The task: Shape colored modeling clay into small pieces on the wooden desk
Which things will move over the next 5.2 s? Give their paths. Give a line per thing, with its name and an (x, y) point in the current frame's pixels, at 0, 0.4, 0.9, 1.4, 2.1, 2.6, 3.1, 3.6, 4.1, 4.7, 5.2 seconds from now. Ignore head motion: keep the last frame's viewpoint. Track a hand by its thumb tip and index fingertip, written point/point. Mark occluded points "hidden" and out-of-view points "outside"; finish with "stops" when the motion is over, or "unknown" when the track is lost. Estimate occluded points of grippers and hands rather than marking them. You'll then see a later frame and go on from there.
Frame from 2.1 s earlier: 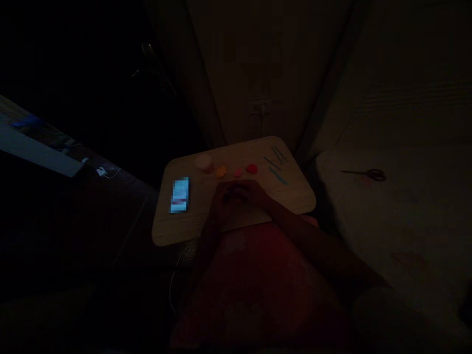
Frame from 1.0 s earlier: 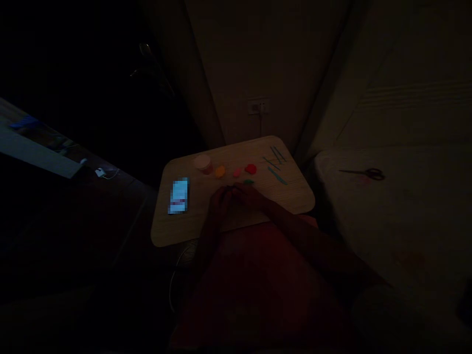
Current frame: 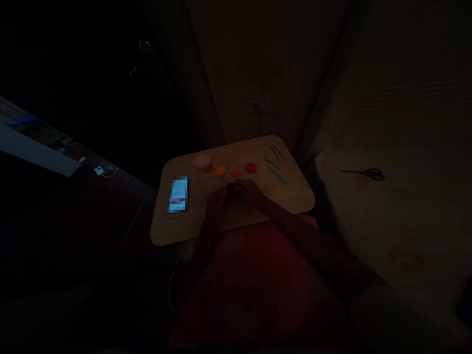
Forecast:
left hand: (227, 190)/(230, 193) (233, 192)/(228, 199) (234, 192)/(232, 199) (226, 188)/(230, 195) (232, 191)/(235, 193) (225, 188)/(229, 197) (235, 193)/(233, 193) (233, 193)/(235, 197) (238, 201)/(237, 199) (238, 197)/(236, 196) (231, 191)/(233, 197)
right hand: (233, 186)/(235, 192) (234, 186)/(231, 188) (232, 190)/(235, 199) (227, 200)/(232, 199) (230, 194)/(228, 196) (231, 194)/(230, 189) (233, 190)/(232, 190) (234, 185)/(227, 189) (230, 193)/(233, 191) (232, 191)/(234, 190) (229, 201)/(230, 194)

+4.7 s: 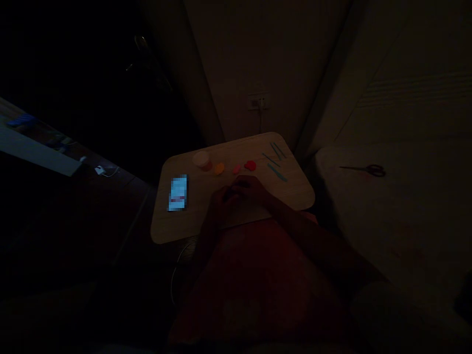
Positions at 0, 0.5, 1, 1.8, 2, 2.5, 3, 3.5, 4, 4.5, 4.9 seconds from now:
left hand: (238, 195)/(236, 194) (231, 189)/(232, 195) (229, 188)/(229, 198) (226, 186)/(226, 186) (228, 187)/(225, 185) (229, 191)/(224, 191) (221, 184)/(225, 191) (232, 190)/(226, 192) (228, 186)/(228, 194) (239, 196)/(235, 191) (233, 190)/(234, 195)
right hand: (231, 188)/(234, 188) (228, 199)/(230, 192) (232, 189)/(231, 189) (233, 187)/(229, 183) (233, 185)/(229, 185) (228, 200)/(227, 188) (228, 196)/(231, 192) (232, 195)/(234, 193) (229, 196)/(235, 197) (229, 187)/(236, 195) (228, 191)/(233, 194)

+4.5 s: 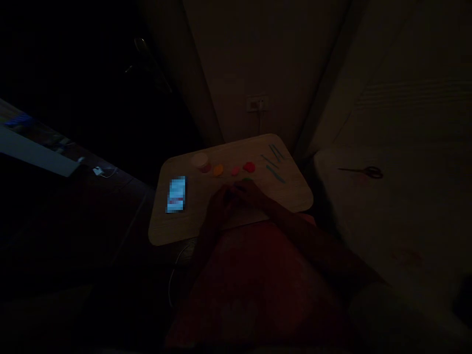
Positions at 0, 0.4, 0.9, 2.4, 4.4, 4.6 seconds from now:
dark purple clay lump: (229, 193) (229, 192) (228, 191) (225, 192) (219, 194) (220, 193)
left hand: (238, 197)/(234, 192) (232, 191)/(233, 196) (229, 192)/(231, 190) stops
right hand: (228, 189)/(235, 196) (227, 193)/(231, 195) (233, 183)/(236, 195) (230, 193)/(227, 189) unknown

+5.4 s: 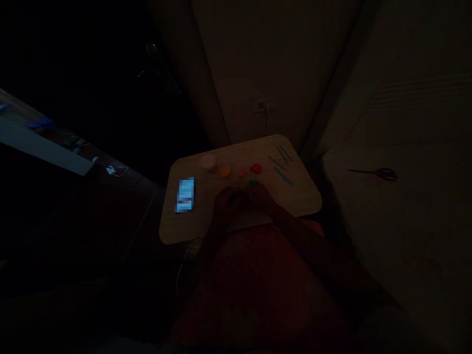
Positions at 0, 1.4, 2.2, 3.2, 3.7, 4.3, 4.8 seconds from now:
right hand: (240, 189)/(245, 202) (245, 190)/(240, 191) (247, 183)/(247, 193) (247, 181)/(251, 192) (249, 182)/(244, 188) (251, 180)/(257, 192) (248, 183)/(244, 180)

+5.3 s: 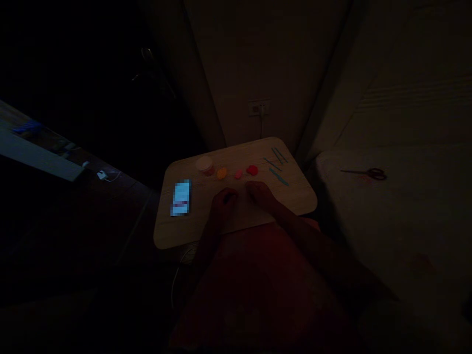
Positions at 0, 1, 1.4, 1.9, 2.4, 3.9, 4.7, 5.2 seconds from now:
right hand: (246, 182)/(251, 197) (242, 186)/(250, 193) (244, 184)/(250, 194) (244, 183)/(246, 190) (245, 183)/(252, 194) (250, 178)/(254, 192) (249, 178)/(255, 195) (247, 182)/(244, 189)

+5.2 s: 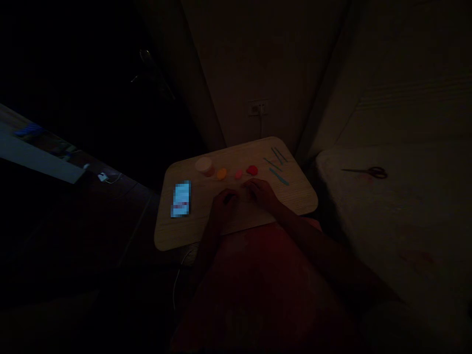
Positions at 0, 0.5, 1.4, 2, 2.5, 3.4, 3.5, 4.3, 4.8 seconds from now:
right hand: (247, 182)/(245, 190) (252, 176)/(254, 189) (246, 183)/(242, 182) (242, 191)/(247, 190) (245, 187)/(241, 182) (247, 182)/(240, 182) (245, 187)/(239, 181) (248, 182)/(241, 186) (242, 191)/(245, 189)

